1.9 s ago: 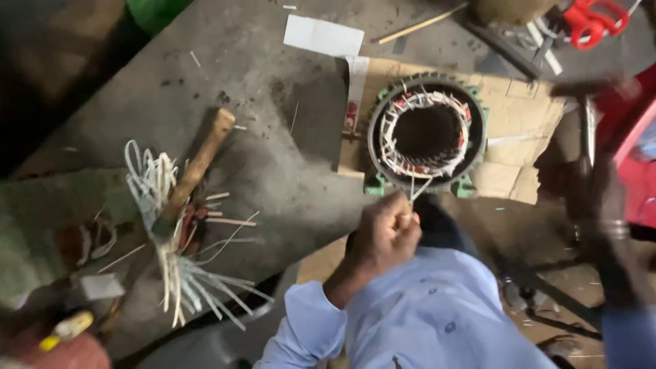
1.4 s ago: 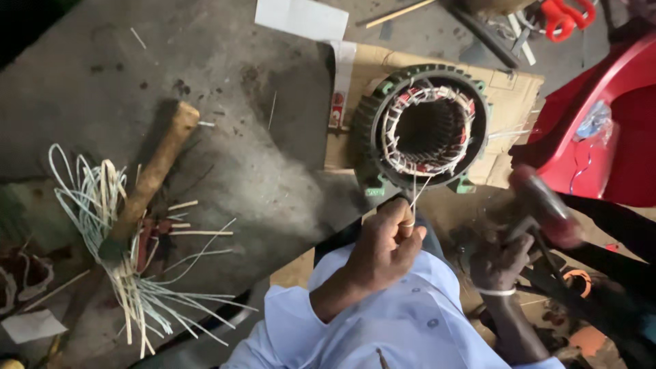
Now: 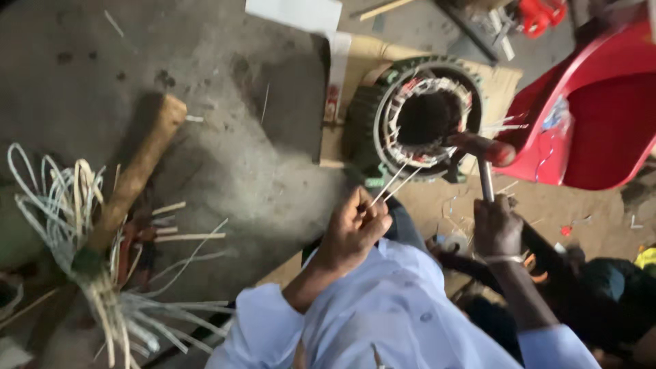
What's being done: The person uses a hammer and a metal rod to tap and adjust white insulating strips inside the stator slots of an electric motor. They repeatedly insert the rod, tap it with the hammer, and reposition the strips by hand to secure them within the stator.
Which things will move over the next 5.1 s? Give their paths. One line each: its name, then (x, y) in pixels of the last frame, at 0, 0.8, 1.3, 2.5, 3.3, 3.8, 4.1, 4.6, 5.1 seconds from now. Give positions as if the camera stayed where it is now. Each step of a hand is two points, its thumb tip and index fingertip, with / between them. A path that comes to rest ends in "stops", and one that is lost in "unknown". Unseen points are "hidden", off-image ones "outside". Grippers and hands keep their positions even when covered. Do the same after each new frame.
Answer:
red-headed mallet with black grip: (488, 193) (483, 188) (500, 184) (492, 182) (506, 158) (501, 141) (499, 133) (493, 72) (484, 57)
white lacing cord: (392, 187) (394, 198) (402, 201) (394, 195) (405, 185) (399, 190) (394, 191) (380, 185) (355, 133)
left hand: (388, 220)/(370, 217) (392, 242)/(377, 235) (396, 253)/(385, 239) (392, 241)/(381, 226) (417, 237)/(398, 213) (408, 244)/(394, 218) (396, 245)/(384, 222) (366, 218)/(355, 204) (348, 104)/(338, 85)
right hand: (481, 204)/(490, 211) (499, 198)/(503, 210) (510, 198)/(514, 199) (508, 193)/(510, 205) (513, 173)/(513, 158) (509, 157)/(513, 153) (501, 158)/(510, 151) (481, 91)/(489, 87) (397, 179)/(393, 157)

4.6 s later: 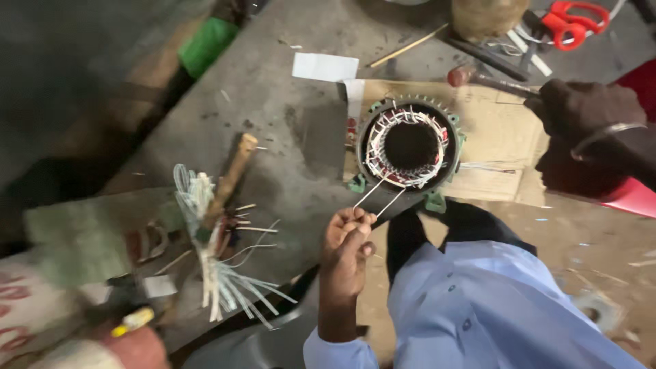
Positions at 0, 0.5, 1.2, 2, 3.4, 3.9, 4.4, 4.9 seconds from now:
red-headed mallet with black grip: (525, 92) (501, 81) stops
green motor stator: (408, 147) (410, 145) (410, 141) (400, 138) (409, 142) (422, 136) stops
white lacing cord: (379, 199) (371, 156) (403, 140) (386, 128) (368, 199) (421, 198) (445, 195) (413, 149)
left hand: (362, 225)/(357, 213) (357, 133)/(358, 119) (404, 110)/(401, 97) (354, 160)/(353, 162) (368, 232)/(356, 230) (428, 253)/(417, 237) (483, 253)/(469, 232) (419, 90)/(418, 102)
right hand: (531, 111)/(550, 106) (412, 198)/(409, 178) (408, 188)/(396, 162) (389, 187)/(387, 164) (388, 200)/(396, 164) (436, 187)/(432, 157) (453, 160)/(445, 156) (431, 208)/(423, 167)

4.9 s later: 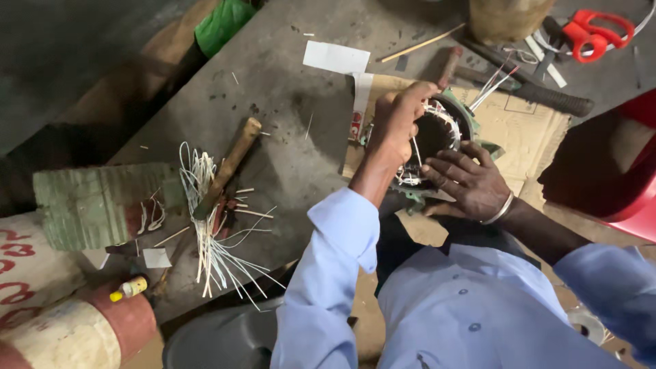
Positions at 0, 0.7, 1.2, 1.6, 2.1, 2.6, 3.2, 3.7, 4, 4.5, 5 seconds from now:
green motor stator: (423, 138) (416, 135) (412, 133) (410, 135) (406, 140) (408, 136) (408, 136) (410, 141) (419, 141) (426, 144) (412, 139)
white lacing cord: (416, 149) (408, 138) (402, 137) (399, 139) (390, 141) (395, 139) (401, 171) (409, 212) (408, 153) (420, 142) (409, 141)
left hand: (428, 89)/(426, 102) (416, 182)/(407, 174) (405, 174)/(403, 170) (402, 173)/(397, 171) (377, 153)/(373, 155) (392, 164)/(387, 166) (400, 205)/(399, 207) (427, 257)/(405, 250) (410, 118)/(397, 121) (412, 134)/(405, 120) (400, 186)/(396, 177)
right hand: (428, 210)/(424, 168) (421, 205)/(421, 164) (414, 207)/(415, 163) (411, 208)/(413, 165) (406, 209)/(407, 167) (410, 208)/(406, 164) (411, 206)/(411, 163) (413, 213)/(413, 166) (417, 218)/(413, 175) (403, 207)/(415, 171) (402, 205)/(410, 168)

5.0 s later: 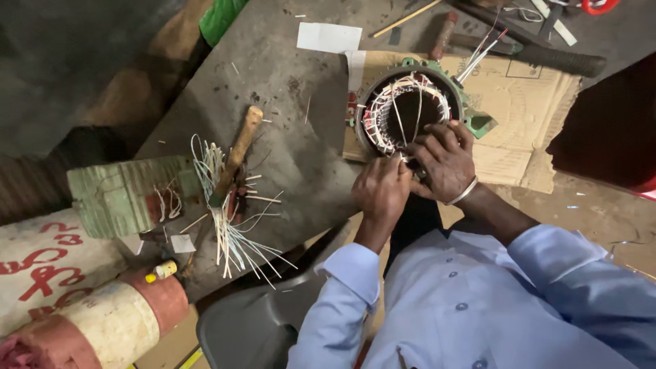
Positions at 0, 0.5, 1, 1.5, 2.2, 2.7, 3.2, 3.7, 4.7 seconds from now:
green motor stator: (410, 115) (410, 114) (409, 114) (410, 111) (413, 115) (423, 118) (415, 117) stops
white lacing cord: (408, 117) (406, 115) (399, 117) (401, 115) (393, 159) (394, 160) (395, 160) (394, 153) hidden
left hand: (401, 165)/(397, 156) (392, 166)/(389, 164) (391, 148)/(387, 152) (399, 151)/(397, 152) (393, 163)/(381, 178) (458, 92)/(447, 91) (396, 163)/(393, 159) (384, 154)/(380, 153) (364, 116)/(364, 117)
right hand: (403, 183)/(409, 145) (397, 179)/(407, 144) (398, 174)/(409, 143) (398, 178)/(410, 141) (402, 181)/(413, 148) (411, 185)/(418, 152) (402, 177)/(409, 147) (398, 177)/(403, 144) (391, 175)/(398, 145)

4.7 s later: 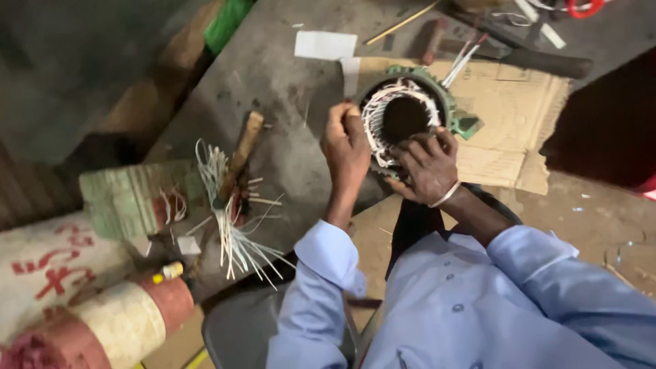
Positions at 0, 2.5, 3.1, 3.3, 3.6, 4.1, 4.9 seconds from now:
red-headed mallet with black grip: (507, 55) (464, 203) (470, 203) (492, 227) (479, 199) (521, 187) (527, 100)
green motor stator: (405, 120) (424, 107) (424, 107) (424, 107) (424, 107) (424, 107) (414, 110)
white lacing cord: hidden hidden (410, 177) (410, 174) (409, 171) (398, 178) (394, 175)
left hand: (359, 120)/(359, 121) (405, 169)/(396, 165) (409, 224)/(406, 213) (415, 224)/(411, 211) (409, 220)/(405, 208) (392, 227)/(387, 216) (406, 224)/(399, 201)
right hand: (388, 178)/(394, 148) (464, 212)/(462, 206) (483, 213)/(488, 223) (485, 215)/(488, 221) (494, 218)/(505, 216) (543, 201)/(558, 196) (569, 128)/(580, 126)

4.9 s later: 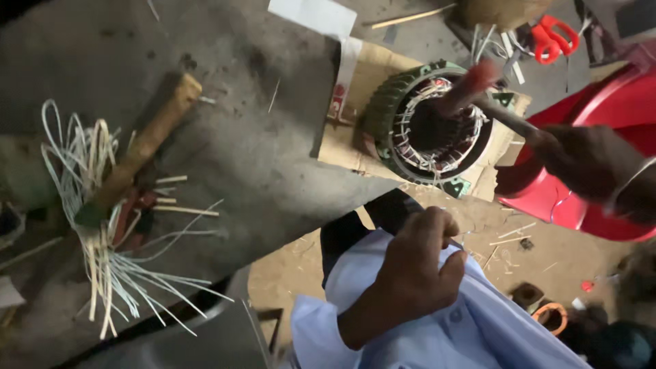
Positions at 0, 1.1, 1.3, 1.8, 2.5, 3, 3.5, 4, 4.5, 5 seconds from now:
red-headed mallet with black grip: (531, 133) (541, 153) (540, 143) (540, 137) (541, 103) (517, 76) stops
white lacing cord: (437, 197) (442, 204) (443, 205) (444, 209) (453, 201) (412, 133) (446, 139) (425, 121) (419, 123) (379, 187)
left hand: (458, 254)/(448, 228) (452, 266)/(449, 239) (453, 266)/(450, 241) (457, 265)/(452, 245) (474, 254)/(461, 240) (422, 96)/(398, 80) (477, 101)/(480, 76) (402, 171)/(393, 171) (383, 170)/(369, 169) (357, 214)/(355, 211)
right hand: (536, 160)/(531, 158) (536, 160)/(552, 160) (514, 184)/(549, 151) (528, 144)/(552, 138) (526, 117)/(531, 110) (446, 174)/(450, 153) (415, 188)/(426, 156) (413, 183)/(417, 156) (401, 188)/(408, 154) (402, 190)/(408, 152)

